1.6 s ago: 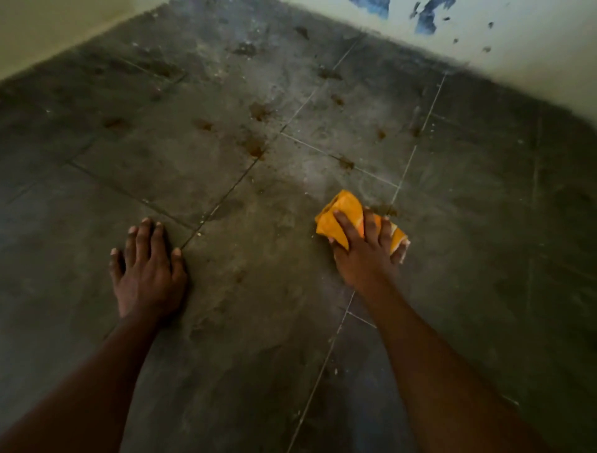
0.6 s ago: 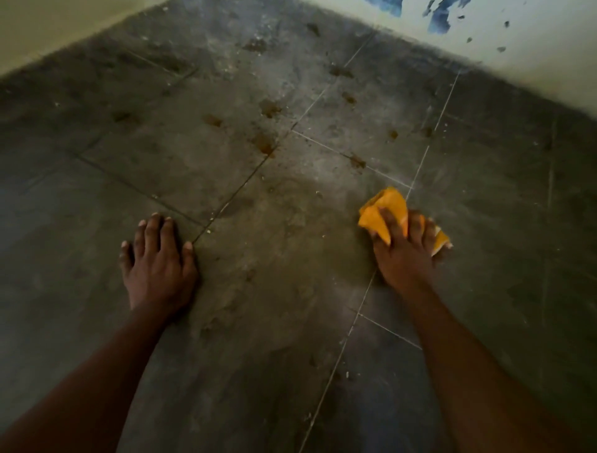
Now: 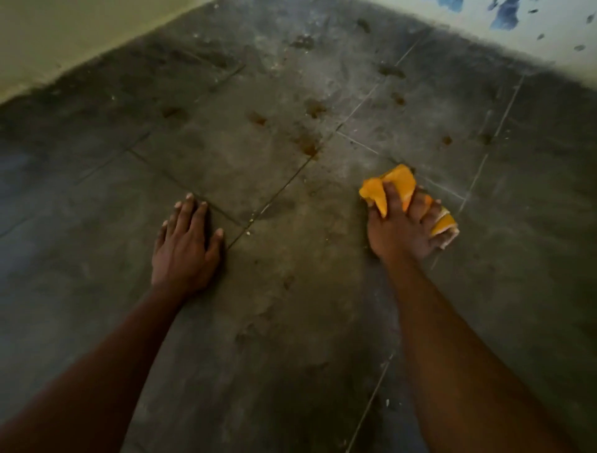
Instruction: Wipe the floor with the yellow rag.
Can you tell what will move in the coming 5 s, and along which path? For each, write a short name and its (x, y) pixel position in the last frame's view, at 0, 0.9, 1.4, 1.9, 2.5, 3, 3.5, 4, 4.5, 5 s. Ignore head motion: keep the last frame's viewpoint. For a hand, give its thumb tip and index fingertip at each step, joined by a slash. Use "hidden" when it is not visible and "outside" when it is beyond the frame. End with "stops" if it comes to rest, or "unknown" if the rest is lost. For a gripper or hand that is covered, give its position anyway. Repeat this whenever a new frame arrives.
yellow rag: (407, 204) (277, 216) (245, 181) (230, 159) (231, 153) (220, 156) (183, 124) (158, 109) (141, 93) (108, 84)
left hand: (219, 230)/(201, 204) (178, 190)/(165, 167) (171, 190)/(158, 168) (172, 193)/(159, 170) (169, 191)/(151, 168) (162, 188)/(142, 172) (116, 139)/(93, 125) (114, 136)/(90, 125) (116, 136)/(91, 124) (117, 141)/(94, 129)
right hand: (371, 207)/(393, 187) (258, 250)/(258, 212) (225, 217)/(224, 177) (214, 188)/(205, 147) (223, 188)/(216, 147) (205, 189)/(198, 151) (176, 157)/(160, 125) (160, 141)/(138, 114) (145, 117)/(123, 95) (117, 105)/(93, 84)

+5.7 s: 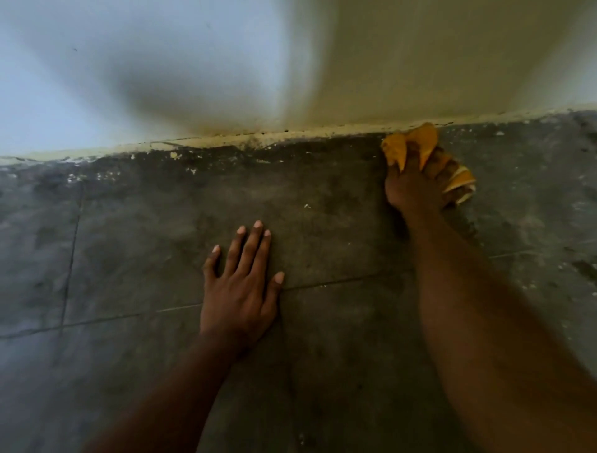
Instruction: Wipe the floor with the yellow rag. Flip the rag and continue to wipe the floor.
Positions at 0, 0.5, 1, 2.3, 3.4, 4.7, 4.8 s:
yellow rag: (428, 164) (440, 210) (438, 269) outside outside outside outside
left hand: (277, 273)/(265, 233) (278, 272)/(267, 231) (281, 278)/(266, 238) outside outside outside outside
right hand: (395, 162)/(417, 146) (398, 218)/(417, 193) (404, 284)/(417, 252) outside outside outside outside

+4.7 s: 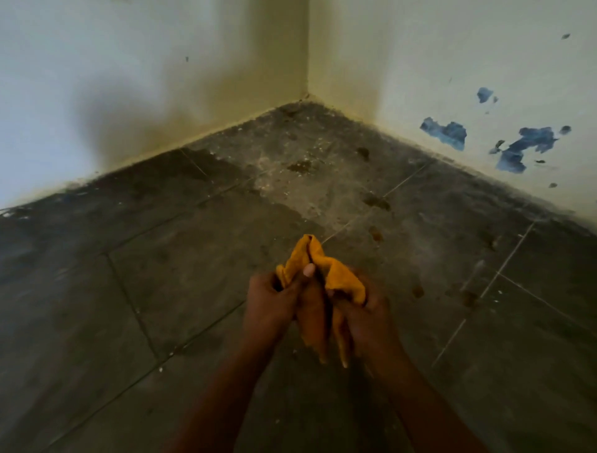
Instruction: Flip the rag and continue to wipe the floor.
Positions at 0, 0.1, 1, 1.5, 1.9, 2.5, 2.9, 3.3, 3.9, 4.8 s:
yellow rag: (320, 290) (319, 288) (325, 322) (343, 306) (343, 306) (435, 329) (467, 348) (514, 317) (452, 308) (436, 332)
left hand: (314, 265)/(306, 290) (286, 260)/(284, 276) (314, 234)/(305, 225) (318, 294)/(294, 264) (314, 302)/(321, 268) (406, 281)/(392, 267) (465, 290)/(448, 264) (375, 271)/(370, 272) (334, 266)/(327, 250) (331, 264)/(327, 254)
right hand: (328, 288)/(331, 277) (346, 283)/(340, 272) (335, 297)/(321, 288) (361, 280)/(361, 271) (348, 317)/(370, 264) (541, 283)/(481, 286) (536, 338)/(456, 310) (564, 330)/(520, 316) (418, 290)/(426, 266) (406, 340)/(406, 299)

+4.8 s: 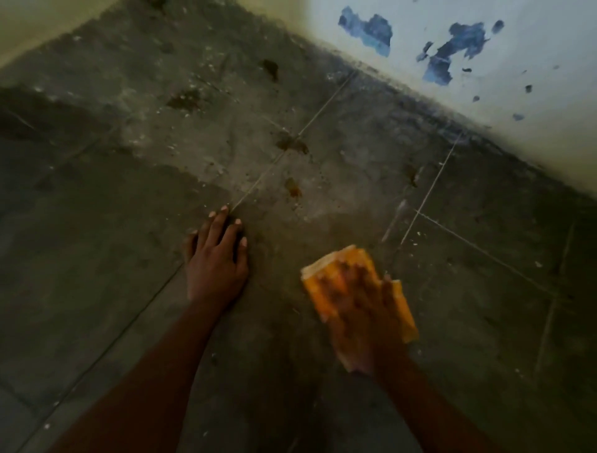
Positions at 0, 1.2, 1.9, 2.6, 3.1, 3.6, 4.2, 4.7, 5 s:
yellow rag: (358, 301) (295, 188) (247, 178) (221, 136) (172, 113) (145, 110) (106, 99) (70, 79) (90, 57)
left hand: (242, 243)/(238, 226) (205, 215)/(188, 188) (154, 168)/(136, 146) (97, 150)/(80, 134) (86, 150)/(61, 130) (89, 154)/(64, 135) (30, 114)/outside (29, 110)/outside (34, 115)/(2, 107)
right hand: (330, 312)/(328, 271) (266, 189)/(274, 158) (236, 202)/(212, 180) (189, 139)/(191, 110) (141, 122)/(134, 95) (112, 121)/(110, 95) (78, 111)/(66, 89) (56, 98)/(29, 81) (54, 60)/(54, 33)

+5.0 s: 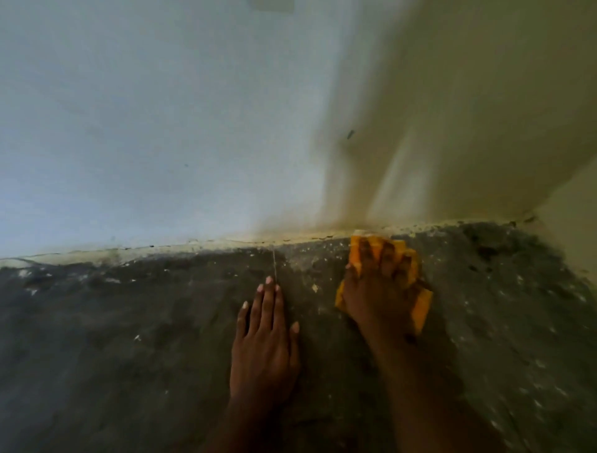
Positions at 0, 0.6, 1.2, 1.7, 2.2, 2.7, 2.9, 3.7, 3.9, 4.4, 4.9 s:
yellow rag: (383, 281) (366, 270) (434, 293) (472, 339) (540, 391) outside outside outside outside outside outside
left hand: (295, 324)/(277, 290) (294, 325)/(277, 291) (297, 323)/(278, 286) (297, 323)/(277, 286) (310, 342)/(305, 305) outside outside outside outside outside outside
right hand: (351, 267)/(369, 241) (334, 269)/(341, 235) (409, 294)/(403, 260) (446, 337)/(440, 298) (504, 378)/(511, 342) (548, 445)/(562, 404) outside outside outside outside outside

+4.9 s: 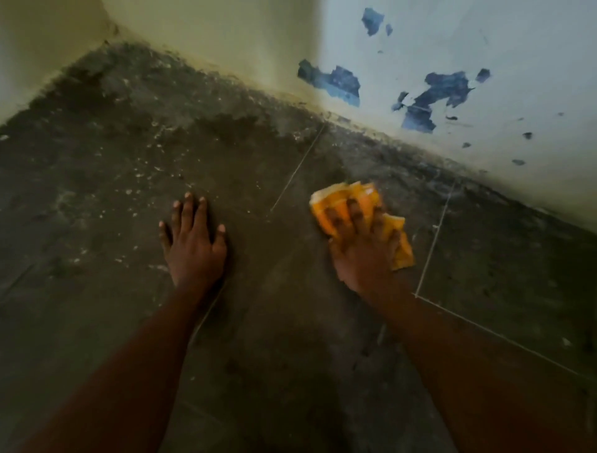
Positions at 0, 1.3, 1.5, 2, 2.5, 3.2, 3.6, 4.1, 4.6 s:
yellow rag: (361, 226) (421, 262) (409, 242) (421, 241) (418, 226) (346, 193) (297, 176) (267, 155) (196, 140)
left hand: (219, 226)/(197, 198) (235, 238)/(224, 205) (235, 239)/(224, 207) (236, 238)/(224, 207) (235, 239)/(223, 206) (234, 234)/(224, 204) (219, 231)/(220, 208) (132, 190)/(122, 174) (130, 188)/(113, 170)
right hand: (331, 241)/(332, 208) (394, 268)/(398, 236) (378, 247)/(383, 216) (388, 247)/(398, 214) (382, 228)/(398, 197) (328, 210)/(323, 182) (277, 192)/(273, 162) (252, 169)/(247, 143) (188, 161)/(178, 139)

